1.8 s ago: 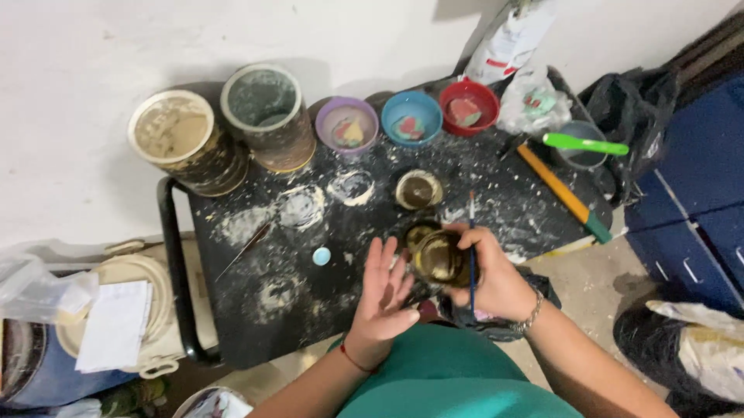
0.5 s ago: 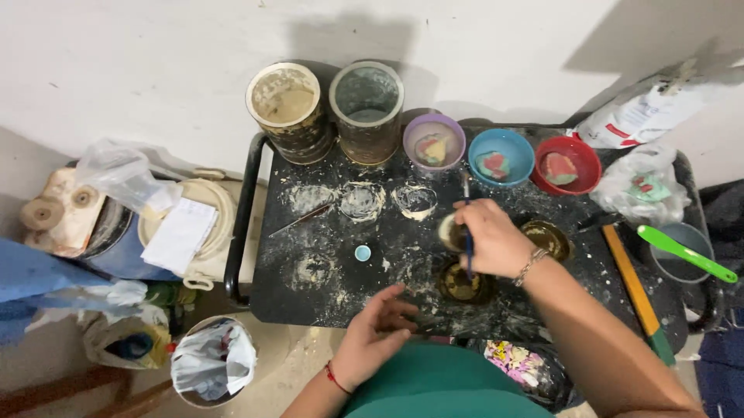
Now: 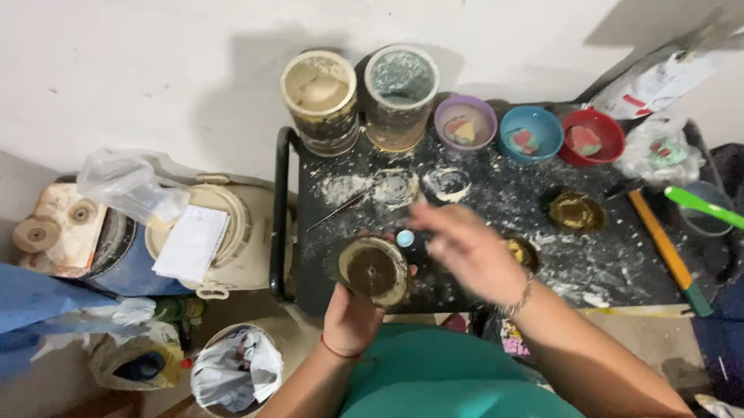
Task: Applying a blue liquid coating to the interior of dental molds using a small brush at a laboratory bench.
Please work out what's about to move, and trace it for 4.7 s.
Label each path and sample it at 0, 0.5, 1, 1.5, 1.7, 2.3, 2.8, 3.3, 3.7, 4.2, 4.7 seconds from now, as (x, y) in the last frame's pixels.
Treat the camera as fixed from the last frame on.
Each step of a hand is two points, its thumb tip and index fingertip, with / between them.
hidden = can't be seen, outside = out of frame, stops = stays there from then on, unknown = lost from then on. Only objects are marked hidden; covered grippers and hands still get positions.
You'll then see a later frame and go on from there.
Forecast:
brass mold flask with plaster-crusted rim: (374, 271) (355, 274) (353, 277) (371, 293) (372, 296) (375, 296) (365, 286) (364, 284) (374, 289) (376, 291) (375, 295)
small blue-handled brush: (478, 225) (441, 251) (438, 252) (409, 288) (412, 298) (437, 330) (433, 253) (424, 277) (404, 309) (420, 337) (426, 317)
left hand: (345, 284)/(370, 236) (324, 259)/(383, 263) (327, 253)/(386, 262) (352, 270)/(389, 278) (354, 276)/(388, 281) (358, 272)/(392, 272) (341, 256)/(381, 282) (346, 257)/(385, 275) (356, 269)/(386, 269) stops
right hand: (439, 242)/(417, 213) (423, 248)/(419, 243) (421, 246)/(418, 242) (378, 285)/(374, 287) (381, 300)/(377, 303) (402, 318)/(397, 321) (416, 248)/(413, 242) (408, 273)/(398, 268) (381, 292)/(373, 288) (395, 314)/(396, 323) (395, 306)/(385, 300)

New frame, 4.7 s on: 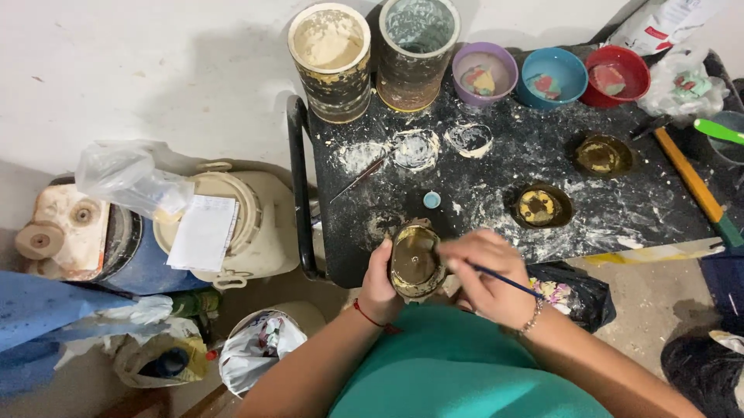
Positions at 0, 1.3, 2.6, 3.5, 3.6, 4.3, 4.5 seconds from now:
brass mold flask with plaster-crusted rim: (417, 260) (402, 250) (413, 259) (396, 246) (397, 243) (411, 244) (412, 244)
small blue-handled brush: (486, 272) (475, 258) (464, 264) (467, 212) (468, 212) (477, 265) (484, 260)
left hand: (392, 241)/(426, 235) (374, 236)/(408, 231) (386, 240)/(418, 217) (369, 248)/(383, 203) (374, 254)/(380, 201) (420, 276)/(394, 208) (422, 279)/(396, 208)
right hand: (451, 264)/(438, 260) (448, 253)/(440, 261) (435, 268)/(434, 278) (452, 211)/(447, 205) (450, 210)/(447, 205) (445, 250)/(440, 260) (450, 249)/(440, 253)

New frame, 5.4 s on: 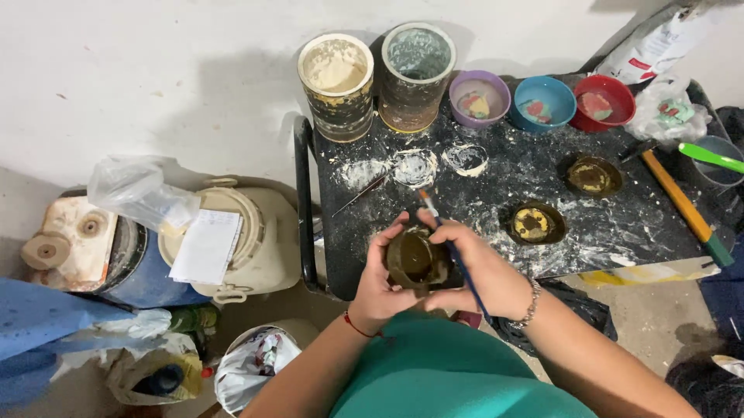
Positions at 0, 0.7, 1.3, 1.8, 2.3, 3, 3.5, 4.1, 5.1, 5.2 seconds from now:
brass mold flask with plaster-crusted rim: (416, 258) (411, 279) (406, 255) (415, 256) (420, 263) (418, 260) (414, 256) (420, 256) (402, 262) (404, 262)
small blue-handled brush: (457, 259) (445, 264) (466, 221) (475, 263) (479, 257) (487, 276) (483, 275) (459, 260) (465, 216) (464, 216)
left hand: (427, 293)/(400, 229) (385, 272)/(419, 253) (388, 264)/(393, 224) (394, 259)/(405, 231) (402, 266)/(412, 240) (405, 274)/(404, 229) (410, 281)/(398, 224) (417, 292)/(402, 223) (374, 253)/(405, 239) (375, 251)/(405, 240)
right hand: (424, 290)/(434, 238) (436, 290)/(418, 259) (447, 222)/(447, 219) (449, 253)/(441, 257) (446, 249)/(441, 258) (454, 263)/(454, 277) (454, 271)/(457, 280) (421, 289)/(436, 242) (452, 217)/(448, 216) (450, 220)/(448, 220)

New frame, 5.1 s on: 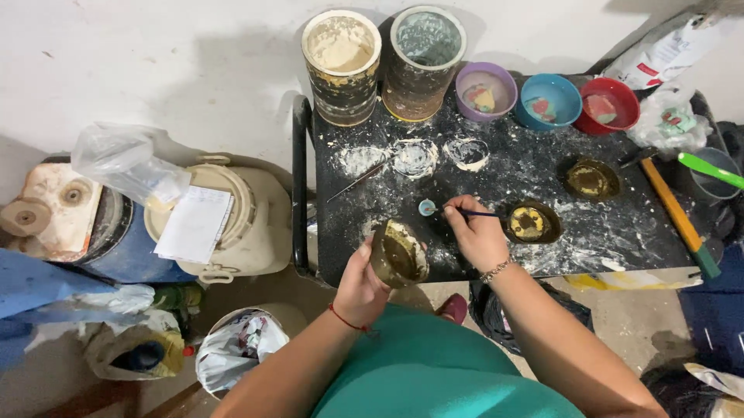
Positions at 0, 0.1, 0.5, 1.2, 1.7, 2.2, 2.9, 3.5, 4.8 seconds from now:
brass mold flask with plaster-crusted rim: (399, 253) (401, 253) (405, 254) (405, 262) (414, 261) (419, 259) (413, 255) (407, 248) (501, 172)
small blue-handled brush: (464, 211) (463, 211) (471, 243) (484, 273) (492, 280) (483, 286) (486, 281) (491, 272) (520, 169)
left hand: (371, 242)/(403, 229) (372, 240)/(403, 230) (380, 236)/(412, 239) (376, 243)/(401, 238) (393, 253)/(415, 237) (410, 272)/(410, 227) (410, 275)/(402, 218) (402, 276)/(394, 215) (435, 240)/(417, 207)
right hand: (450, 211)/(447, 210) (448, 214)/(446, 214) (447, 235)/(435, 236) (449, 262)/(444, 266) (463, 269)/(460, 275) (458, 273)/(458, 283) (458, 268)/(456, 275) (464, 260)/(457, 265) (496, 201)/(512, 166)

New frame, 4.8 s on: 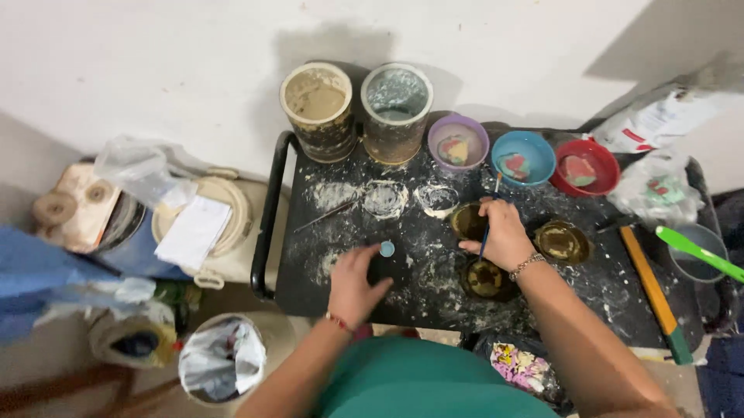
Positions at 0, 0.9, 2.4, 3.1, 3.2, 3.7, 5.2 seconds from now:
small blue-handled brush: (489, 221) (390, 278) outside hidden hidden hidden hidden
small light-blue cap: (387, 248) (249, 361) outside outside outside outside hidden
left hand: (391, 281)/(378, 248) (259, 371)/(244, 358) outside outside outside outside (124, 417)/(125, 394)
right hand: (463, 249)/(482, 216) (395, 283)/(356, 258) outside outside outside outside (319, 390)/(319, 367)

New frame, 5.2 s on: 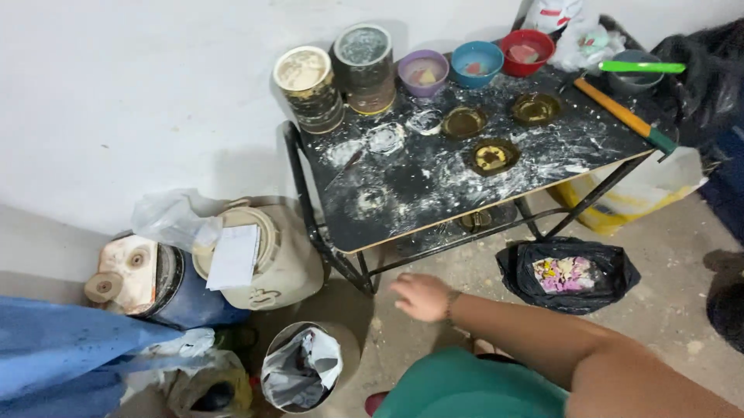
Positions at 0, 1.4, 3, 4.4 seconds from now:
gray mixing bowl: (634, 73) (634, 73) (637, 66) (494, 181)
bright green spatula: (642, 67) (642, 67) (630, 81) (539, 178)
left hand: (234, 407)/(225, 392) (716, 212)/(709, 185) unknown
right hand: (391, 304)/(384, 290) (729, 195)/(676, 194) (633, 98)/(636, 92) (546, 191)/(535, 168)

